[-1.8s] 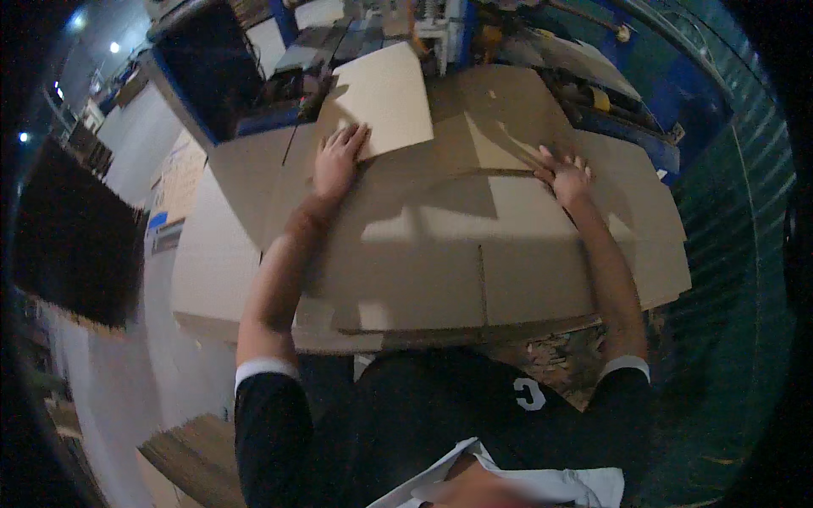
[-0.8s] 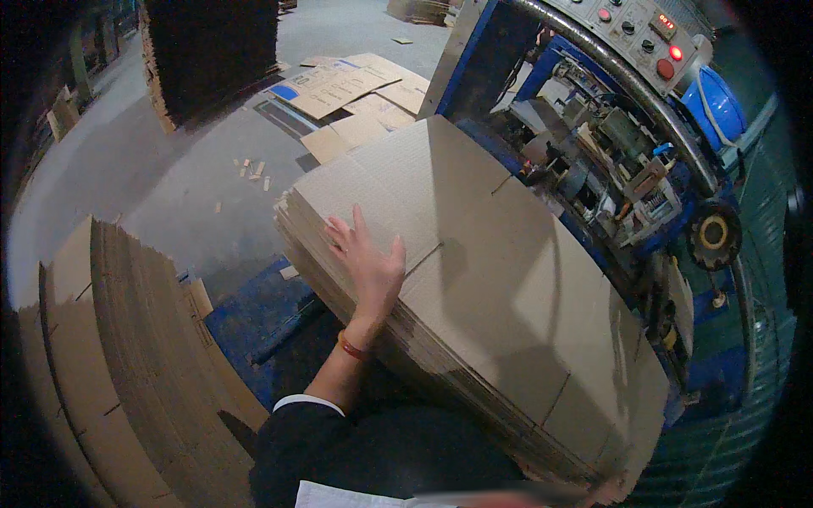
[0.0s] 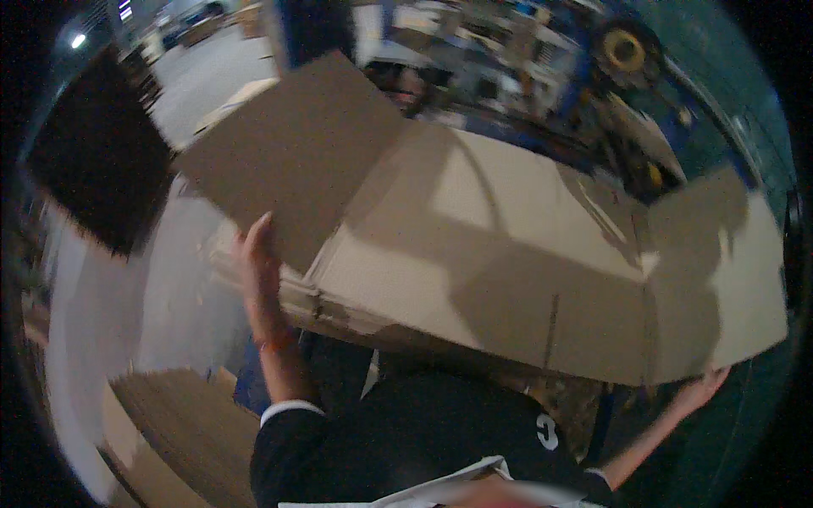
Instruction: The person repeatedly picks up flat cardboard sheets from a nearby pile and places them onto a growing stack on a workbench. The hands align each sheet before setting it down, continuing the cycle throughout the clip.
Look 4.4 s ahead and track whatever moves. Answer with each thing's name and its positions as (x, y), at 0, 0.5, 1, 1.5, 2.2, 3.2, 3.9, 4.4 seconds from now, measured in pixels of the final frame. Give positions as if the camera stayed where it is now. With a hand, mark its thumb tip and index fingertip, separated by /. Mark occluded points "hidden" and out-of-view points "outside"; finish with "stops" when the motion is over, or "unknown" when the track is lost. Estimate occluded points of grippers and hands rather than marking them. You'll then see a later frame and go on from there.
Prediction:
brown cardboard box blank: (489, 248) (526, 252) (535, 222) (542, 166) hidden hidden hidden hidden
brown cardboard box blank: hidden (332, 183) (332, 183) (332, 183) (332, 183) (510, 253) (519, 237) (529, 155)
left hand: (262, 220)/(262, 219) (395, 299)/(430, 279) (409, 267)/(442, 242) (442, 169)/(458, 139) (245, 237)/(214, 228) (210, 211)/(218, 201) (403, 284)/(433, 263) (465, 165)/(474, 139)
right hand: (709, 364)/(722, 359) (589, 369)/(584, 355) (589, 334)/(596, 298) (591, 230)/(600, 209) (637, 336)/(654, 333) (707, 333)/(719, 322) (580, 351)/(582, 326) (591, 224)/(595, 204)

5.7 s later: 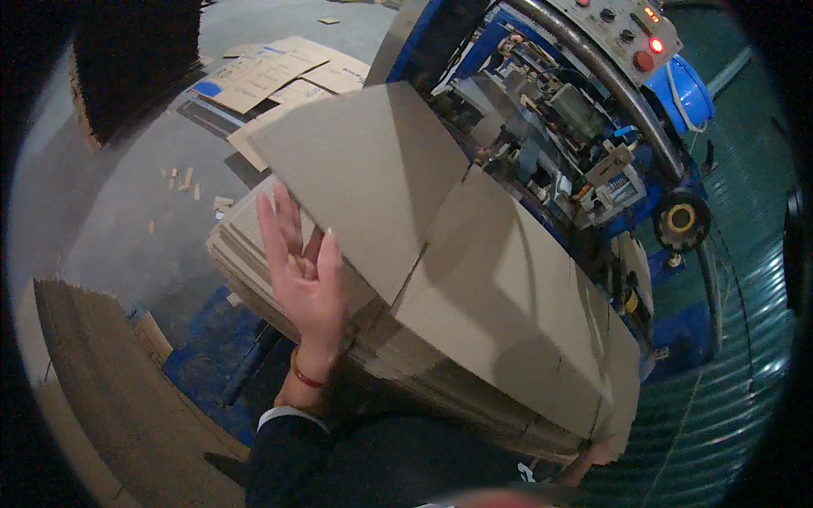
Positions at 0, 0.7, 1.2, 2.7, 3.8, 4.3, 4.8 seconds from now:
brown cardboard box blank: (489, 273) (587, 348) (574, 341) (593, 228) hidden hidden hidden
brown cardboard box blank: hidden hidden (426, 224) (426, 224) (579, 325) (542, 343) (543, 330)
left hand: (329, 233)/(265, 189) (348, 293)/(348, 257) (434, 345)/(465, 336) (478, 226)/(502, 188) (335, 133)/(324, 118) (424, 357)/(466, 333) (443, 359)/(482, 344)
right hand: (611, 431)/(610, 439) (593, 465)/(605, 457) (554, 440)/(557, 424) (586, 350)/(596, 333) (627, 440)/(626, 434) (556, 455)/(559, 445) (557, 439)/(558, 424)

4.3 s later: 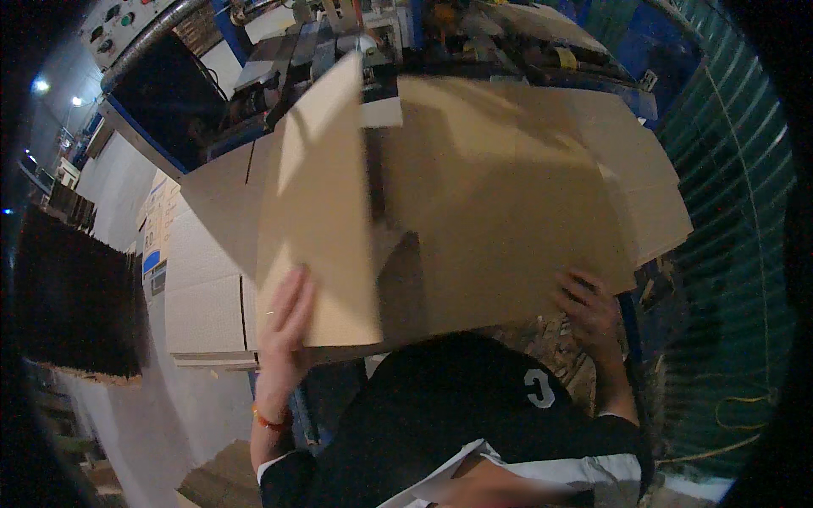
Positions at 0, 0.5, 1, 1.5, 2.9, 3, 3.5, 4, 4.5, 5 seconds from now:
brown cardboard box blank: (438, 210) (432, 194) (430, 171) (412, 112) hidden hidden hidden hidden hidden hidden
brown cardboard box blank: (213, 248) (213, 248) (213, 248) (213, 248) (455, 197) (458, 194) (428, 189) (409, 197) (434, 215) (426, 152)
left hand: (308, 329)/(311, 290) (335, 313)/(355, 274) (321, 292)/(315, 243) (317, 178)/(313, 144) (170, 332)/(156, 323) (155, 329)/(144, 320) (118, 285)/(106, 278) (153, 278)/(149, 262) (322, 331)/(335, 296) (318, 253)/(333, 214)
right hand: (578, 305)/(566, 294) (565, 285)/(552, 267) (556, 262)/(550, 215) (526, 161)/(521, 134) (599, 277)/(623, 261) (584, 259)/(611, 244) (564, 245)/(586, 227) (679, 185)/(680, 175) (574, 307)/(554, 290) (556, 233)/(542, 202)

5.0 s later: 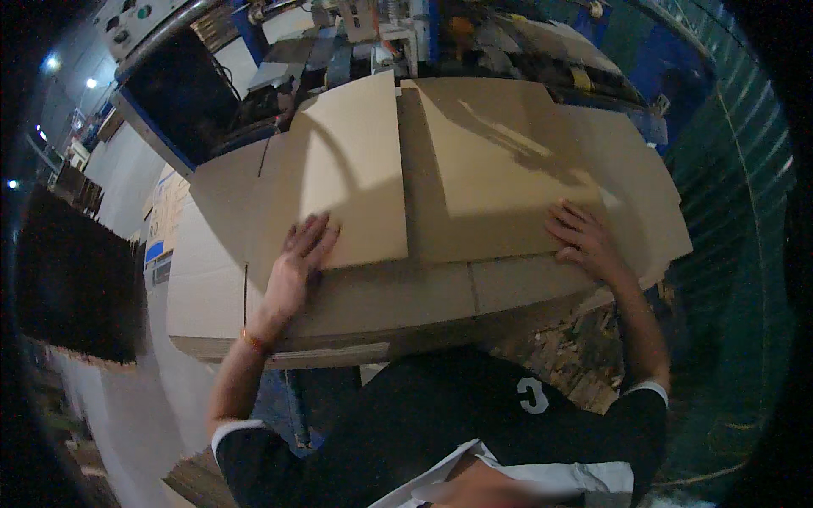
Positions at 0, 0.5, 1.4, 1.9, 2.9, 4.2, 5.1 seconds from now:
brown cardboard box blank: (434, 171) (408, 142) hidden hidden hidden hidden hidden
brown cardboard box blank: (426, 292) (426, 292) (360, 230) (340, 249) (430, 189) hidden hidden
brown cardboard box blank: hidden hidden hidden (408, 307) (408, 307) (467, 220) (438, 236)
left hand: (321, 263)/(338, 227) (340, 216)/(343, 178) (224, 307)/(195, 321) (134, 264)/(119, 260) (316, 279)/(331, 249) (161, 330)/(160, 327) (317, 332)/(334, 308)
right hand: (558, 259)/(546, 227) (556, 205)/(550, 178) (639, 265)/(656, 260) (665, 231)/(671, 225) (568, 266)/(562, 239) (662, 243)/(678, 244) (546, 326)/(534, 316)

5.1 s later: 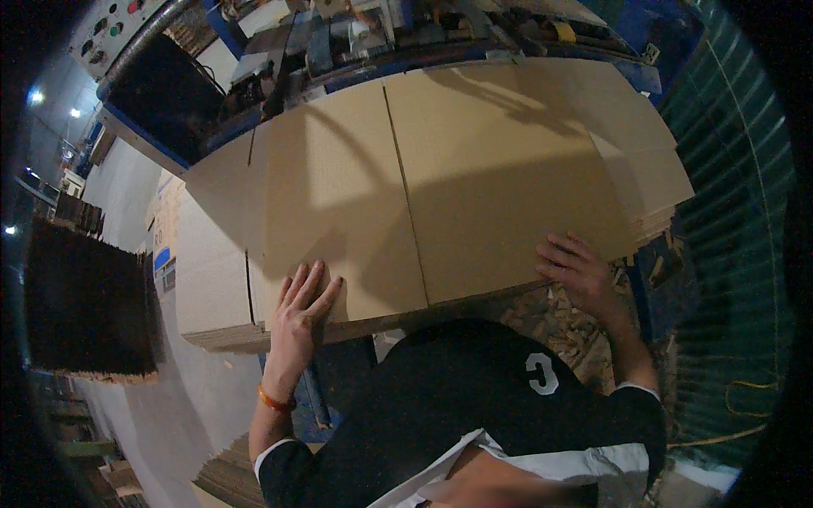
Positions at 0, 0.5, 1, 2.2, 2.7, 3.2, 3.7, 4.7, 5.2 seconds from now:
brown cardboard box blank: (432, 190) (408, 97) (397, 31) hidden hidden hidden hidden hidden hidden
brown cardboard box blank: (218, 241) (218, 241) (218, 241) (432, 201) (419, 151) (412, 73) (408, 21) hidden hidden
brown cardboard box blank: hidden hidden hidden (436, 177) (436, 177) (436, 177) (436, 177) (420, 202) (420, 179)
left hand: (324, 306)/(338, 278) (318, 179)/(313, 142) (227, 243)/(193, 245) (289, 318)/(281, 289) (318, 254)/(331, 223) (310, 128)/(316, 98) (204, 298)/(192, 311) (226, 324)/(213, 313) (334, 293)/(348, 262)
right hand: (556, 277)/(542, 266) (522, 150)/(516, 119) (615, 177)/(633, 154) (571, 294)/(567, 278) (552, 222)/(543, 191) (503, 108)/(502, 86) (631, 188)/(659, 191) (597, 275)/(595, 256) (557, 259)/(541, 235)

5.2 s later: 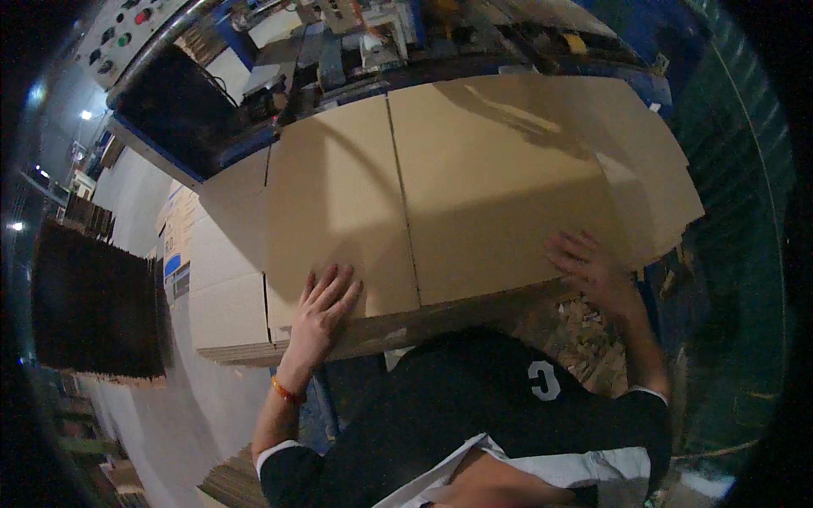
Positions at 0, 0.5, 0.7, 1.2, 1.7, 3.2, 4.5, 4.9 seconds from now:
brown cardboard box blank: (432, 197) (421, 106) (405, 67) hidden hidden hidden hidden hidden
brown cardboard box blank: (231, 254) (231, 254) (231, 254) (231, 254) (231, 254) (385, 235) (403, 100) (347, 59)
left hand: (346, 311)/(360, 281) (358, 159)/(356, 124) (358, 140)/(348, 109) (408, 143)/(410, 139) (407, 144)/(409, 140) (233, 317)/(223, 311) (343, 156)/(336, 126) (263, 248)/(217, 252)
right hand: (567, 279)/(552, 255) (547, 147)/(536, 123) (551, 120)/(549, 104) (570, 113)/(578, 112) (590, 126)/(597, 112) (719, 218)/(730, 197) (537, 127)/(532, 111) (625, 183)/(628, 161)

